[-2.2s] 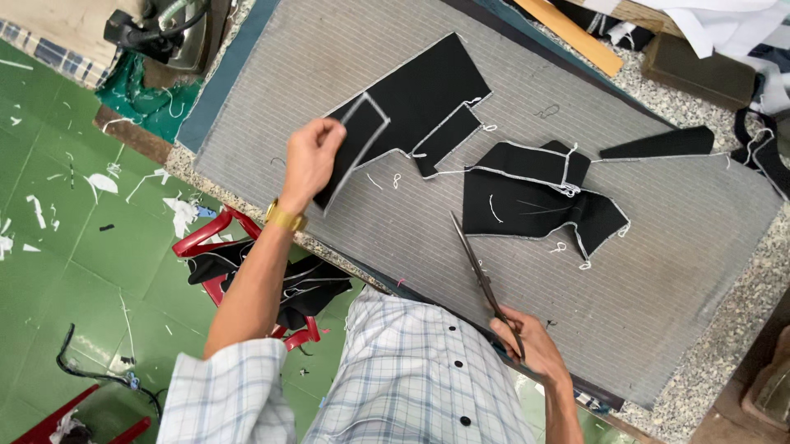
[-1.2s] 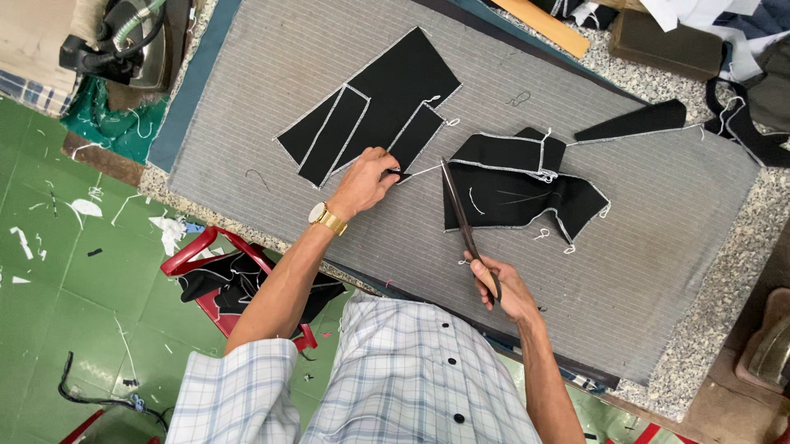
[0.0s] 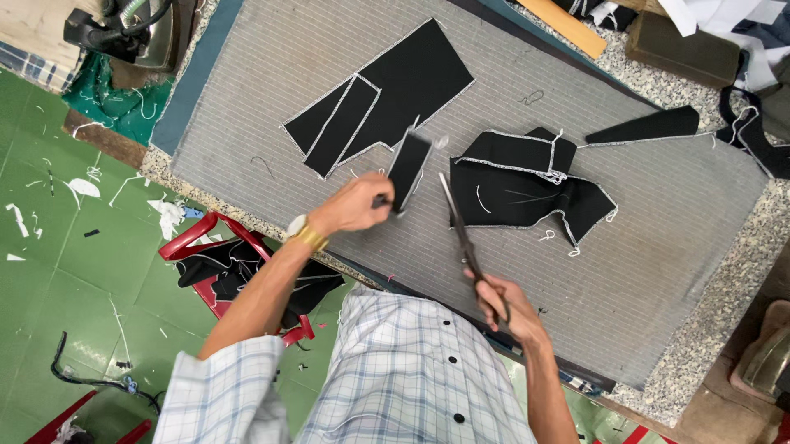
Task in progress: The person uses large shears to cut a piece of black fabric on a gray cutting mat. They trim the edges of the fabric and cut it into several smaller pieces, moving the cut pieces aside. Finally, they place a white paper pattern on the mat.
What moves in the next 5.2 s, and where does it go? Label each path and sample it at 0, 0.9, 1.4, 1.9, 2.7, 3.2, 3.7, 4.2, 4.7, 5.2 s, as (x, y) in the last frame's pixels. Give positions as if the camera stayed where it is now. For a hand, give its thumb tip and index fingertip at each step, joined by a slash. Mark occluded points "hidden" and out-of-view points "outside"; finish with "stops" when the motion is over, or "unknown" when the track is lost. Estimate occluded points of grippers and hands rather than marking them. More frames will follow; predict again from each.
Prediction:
large metal shears: (469, 250) (451, 267) (457, 269) (449, 258) (462, 255) (468, 243) (452, 229) (498, 264) (524, 284) (533, 292)
black fabric strip with white edging: (409, 170) (377, 208) (380, 209) (377, 222) (381, 209) (381, 219) (383, 217) (365, 207) (303, 138) (303, 138)
left hand: (389, 211)/(389, 206) (415, 244)/(398, 206) (408, 204)/(419, 193) (401, 177)/(426, 184) (396, 197)/(403, 182) (388, 264)/(391, 227) (388, 263)/(394, 226) (360, 230)/(373, 197) (467, 211)/(457, 169) (299, 231)/(255, 218)
right hand: (476, 283)/(467, 279) (455, 295)/(450, 291) (462, 303)/(458, 295) (453, 286)/(450, 284) (468, 286)/(464, 282) (487, 273)/(486, 268) (459, 263)/(462, 248) (509, 308)/(507, 295) (528, 331)/(520, 308) (536, 338)/(525, 315)

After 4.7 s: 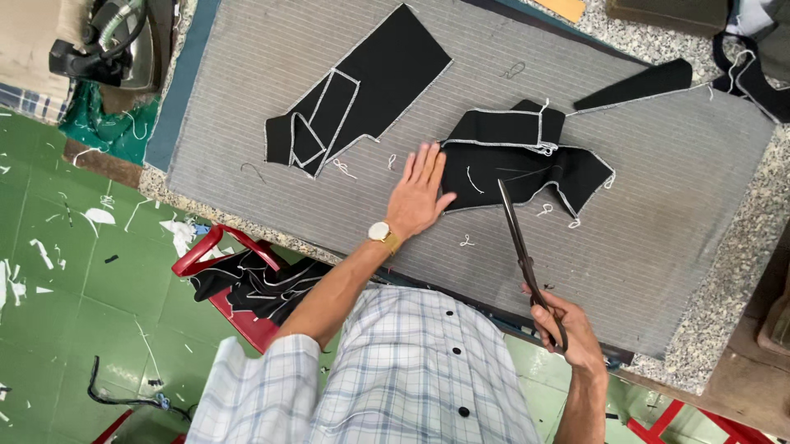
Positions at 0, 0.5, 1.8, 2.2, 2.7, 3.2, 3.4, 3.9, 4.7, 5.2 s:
large metal shears: (525, 261) (535, 269) (577, 271) (518, 242) (504, 215) (477, 249) (470, 241) (470, 248) (465, 232) (470, 236)
black rectangular fabric piece: (496, 128) (496, 128) (417, 190) (414, 197) (395, 196) (364, 194) (366, 196) (367, 195) (366, 194) (399, 222)
left hand: (458, 193)/(444, 152) (294, 233)/(250, 224) (387, 198)/(413, 182) (448, 230)/(444, 202) (375, 200)/(375, 193) (334, 219)/(328, 199) (377, 224)/(372, 202) (378, 227)/(374, 204) (407, 232)/(395, 202) (416, 278)/(422, 250)
right hand: (531, 308)/(523, 287) (541, 314)/(529, 293) (597, 317)/(580, 296) (534, 282)/(529, 265) (509, 247)/(510, 240) (495, 286)/(496, 275) (479, 274)/(480, 262) (484, 276)/(480, 273) (473, 266)/(472, 259) (484, 272)/(483, 260)

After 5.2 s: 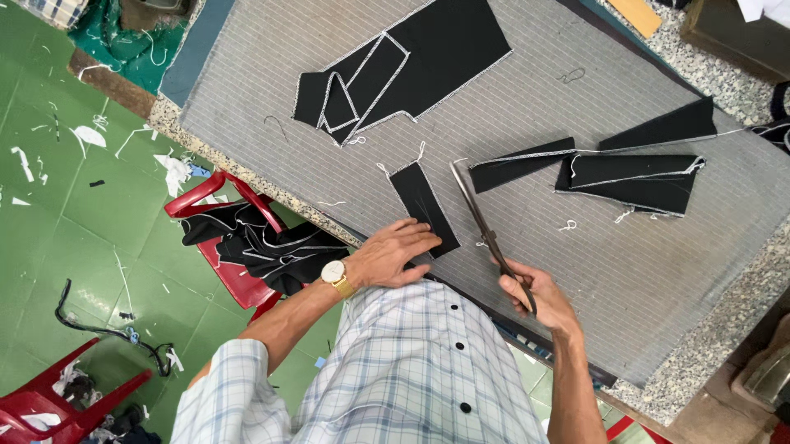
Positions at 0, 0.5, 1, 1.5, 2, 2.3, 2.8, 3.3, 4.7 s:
large metal shears: (490, 237) (483, 213) (493, 200) (493, 238) (506, 240) (482, 241) (475, 246) (476, 251) (599, 305)
black rectangular fabric piece: (423, 210) (424, 209) (423, 210) (413, 214) (417, 195) (418, 195) (388, 206) (387, 205) (385, 196)
left hand: (430, 270)/(440, 243) (429, 267)/(436, 245) (444, 261)/(445, 221) (439, 246)/(431, 207) (432, 249)/(439, 207) (434, 253)/(431, 211) (400, 247)/(409, 211) (403, 249)/(411, 214) (530, 327)/(533, 319)
right hand: (499, 277)/(497, 263) (487, 247)/(492, 230) (496, 242)/(503, 225) (503, 278)/(508, 261) (514, 282)/(516, 265) (491, 284)/(496, 263) (483, 281)/(488, 263) (486, 288)/(489, 275) (584, 347)/(578, 325)

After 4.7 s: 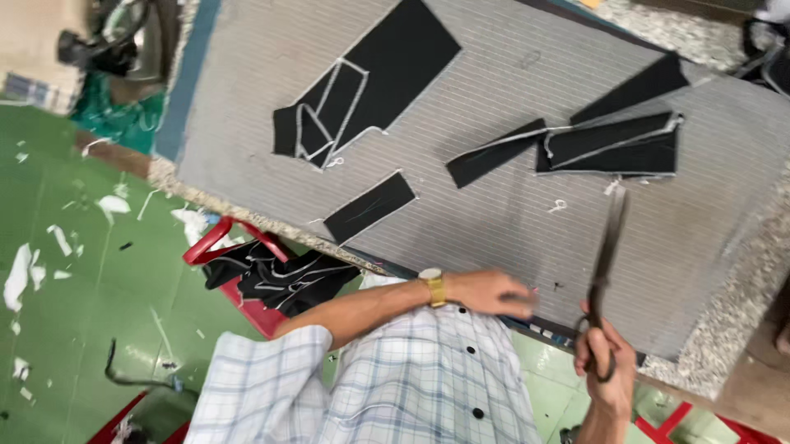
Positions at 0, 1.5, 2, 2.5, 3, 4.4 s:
large metal shears: (600, 281) (692, 385) (608, 310) (576, 305) (615, 331) (639, 316)
large notched black fabric panel with chalk marks: (610, 147) (610, 147) (574, 197) (572, 199) stops
left hand: (529, 314)/(536, 306) (614, 230)/(622, 196) (527, 286)/(535, 255) (523, 289)/(533, 259) (583, 260)/(582, 240) (609, 243)/(623, 213)
right hand: (590, 326)/(584, 305) (677, 422)/(670, 397) (615, 357)/(610, 331) (587, 344)/(583, 323) (624, 378)/(617, 355) (641, 358)/(627, 332)

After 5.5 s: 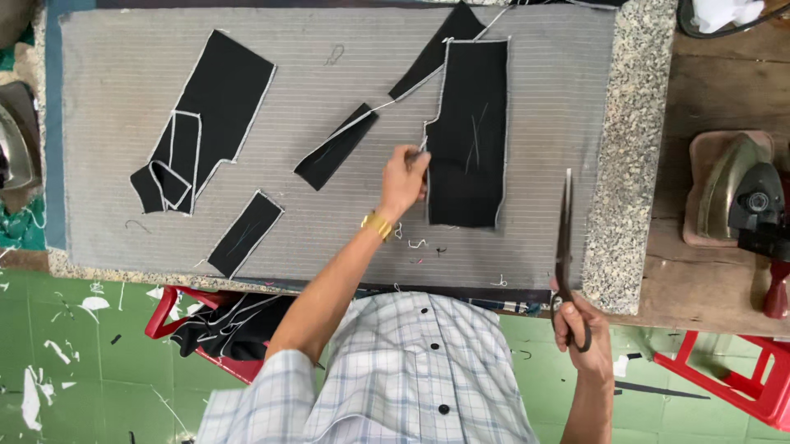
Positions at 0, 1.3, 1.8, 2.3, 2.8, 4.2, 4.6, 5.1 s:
large metal shears: (563, 261) (493, 247) (462, 240) (461, 227) (519, 236) (479, 246) (570, 219) (531, 219)
large notched black fabric panel with chalk marks: (468, 136) (329, 213) (329, 212) (329, 212) (329, 212) (417, 222) stops
left hand: (427, 155)/(420, 154) (400, 194)/(399, 170) (412, 159)/(428, 151) (419, 166)/(426, 162) (437, 174)/(442, 154) (419, 224)/(403, 194) (368, 202)/(341, 180) (310, 165)/(277, 150)
right hand: (564, 303)/(553, 281) (503, 284)/(498, 271) (468, 273)/(477, 263) (465, 262)/(469, 250) (519, 270)/(521, 260) (484, 278)/(495, 264) (562, 249)/(560, 249) (535, 255)/(527, 241)

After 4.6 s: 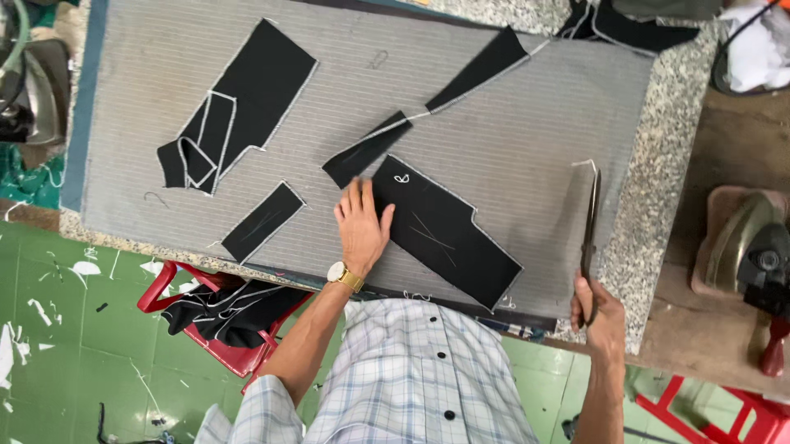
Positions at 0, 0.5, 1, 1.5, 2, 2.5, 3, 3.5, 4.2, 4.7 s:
large metal shears: (588, 250) (550, 245) (498, 236) (436, 230) (403, 192) (398, 208) (376, 195) (434, 222) (522, 242) (509, 265)
large notched black fabric panel with chalk marks: (434, 232) (434, 232) (434, 232) (434, 232) (434, 232) (434, 232) (434, 232) (432, 229) (257, 202) (242, 198)
black rectangular fabric piece: (367, 149) (362, 150) (350, 142) (301, 159) stops
tapered black fabric piece: (481, 68) (481, 68) (467, 70) (430, 96) stops
curved black fabric piece: (632, 31) (632, 31) (612, 31) (568, 53) stops
left hand: (393, 206)/(369, 180) (343, 161)/(312, 142) (299, 134)/(297, 131) (270, 151)/(249, 129) (330, 187)/(325, 164) (328, 186)/(325, 163) (328, 187)/(325, 163) (366, 210)/(352, 189) (191, 209)/(159, 197) (433, 148)/(425, 111)
right hand: (577, 278)/(574, 278) (551, 280)/(543, 266) (506, 274)/(499, 260) (443, 266)/(441, 254) (402, 222)/(414, 216) (400, 233)/(410, 233) (371, 221)/(387, 219) (427, 260)/(429, 247) (519, 275)/(514, 262) (494, 307)/(500, 284)

